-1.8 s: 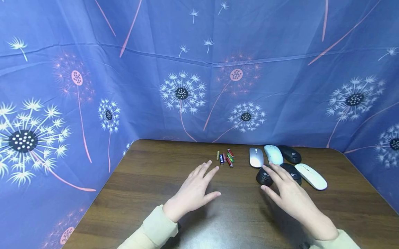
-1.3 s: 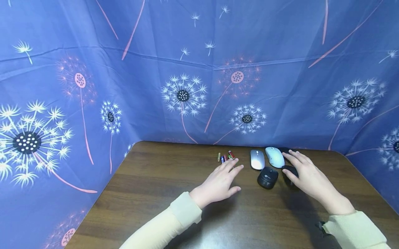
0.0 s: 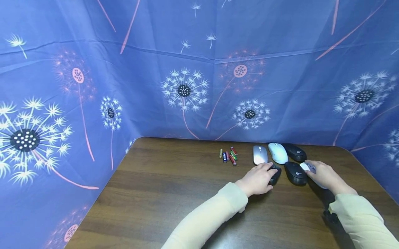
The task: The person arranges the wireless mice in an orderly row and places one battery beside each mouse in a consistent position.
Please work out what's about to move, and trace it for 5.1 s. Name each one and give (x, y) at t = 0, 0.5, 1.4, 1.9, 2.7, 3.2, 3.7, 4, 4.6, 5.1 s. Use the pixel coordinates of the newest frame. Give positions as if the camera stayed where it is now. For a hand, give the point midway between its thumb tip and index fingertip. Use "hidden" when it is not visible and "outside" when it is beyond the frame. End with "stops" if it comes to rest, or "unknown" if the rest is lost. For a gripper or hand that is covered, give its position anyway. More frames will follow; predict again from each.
small black mouse: (272, 174) (272, 174) (271, 178) (270, 178) (265, 178) (258, 174) (251, 171) (243, 170) (226, 169) (209, 169)
left hand: (280, 180) (282, 181) (284, 184) (281, 180) (274, 182) (266, 177) (257, 174) (249, 173) (231, 171) (214, 171)

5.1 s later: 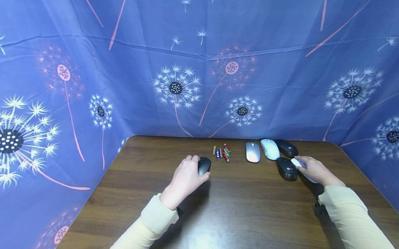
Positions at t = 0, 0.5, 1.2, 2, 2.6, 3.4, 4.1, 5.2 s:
small black mouse: (201, 167) (188, 166) (177, 166) (177, 165) (185, 165) (186, 167) (187, 171) (187, 170)
left hand: (207, 168) (193, 168) (184, 167) (183, 165) (191, 165) (193, 165) (194, 170) (193, 171)

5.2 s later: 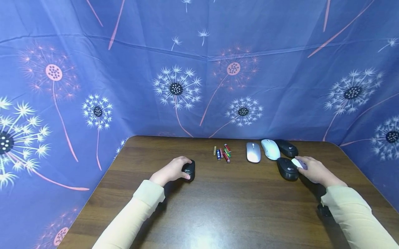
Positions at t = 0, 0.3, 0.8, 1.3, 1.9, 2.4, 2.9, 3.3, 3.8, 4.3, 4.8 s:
flat white mouse: (307, 170) (307, 170) (308, 170) (308, 169) (302, 166) (292, 162) (279, 160) (266, 161) (251, 164) (239, 168) (229, 172)
right hand: (303, 165) (303, 164) (305, 163) (304, 162) (300, 157) (291, 153) (278, 151) (265, 151) (250, 154) (238, 159) (227, 164)

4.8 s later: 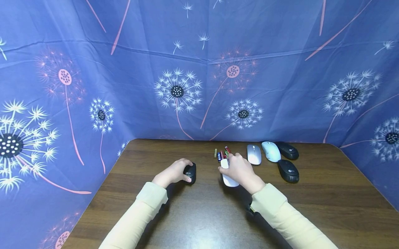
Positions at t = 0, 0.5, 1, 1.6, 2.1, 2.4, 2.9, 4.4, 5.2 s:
flat white mouse: (229, 173) (224, 176) (221, 177) stops
right hand: (228, 165) (222, 168) (220, 171) (217, 170) (217, 170) (217, 169) (216, 169) (257, 150) (281, 150)

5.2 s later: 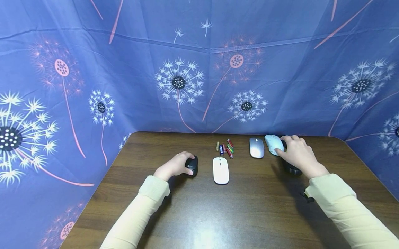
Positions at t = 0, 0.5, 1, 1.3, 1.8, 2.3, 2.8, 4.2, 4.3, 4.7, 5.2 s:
black mouse with white logo: (292, 166) (292, 166) (291, 164) (291, 163) (291, 164) (291, 164) (293, 163) (287, 153) (286, 153) (280, 152) (274, 153)
right hand: (285, 144) (292, 149) (291, 155) (290, 156) (289, 158) (288, 158) (290, 157) (284, 146) (283, 145) (278, 144) (271, 144)

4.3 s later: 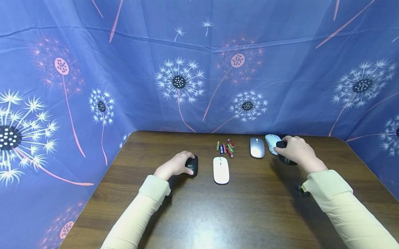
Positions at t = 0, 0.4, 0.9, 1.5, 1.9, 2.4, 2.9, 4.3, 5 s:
black mouse with white logo: (287, 153) (281, 152) (275, 153) (266, 160) (262, 165) (258, 169) (255, 173) stops
right hand: (284, 145) (278, 144) (272, 144) (264, 152) (261, 157) (257, 162) (254, 167) stops

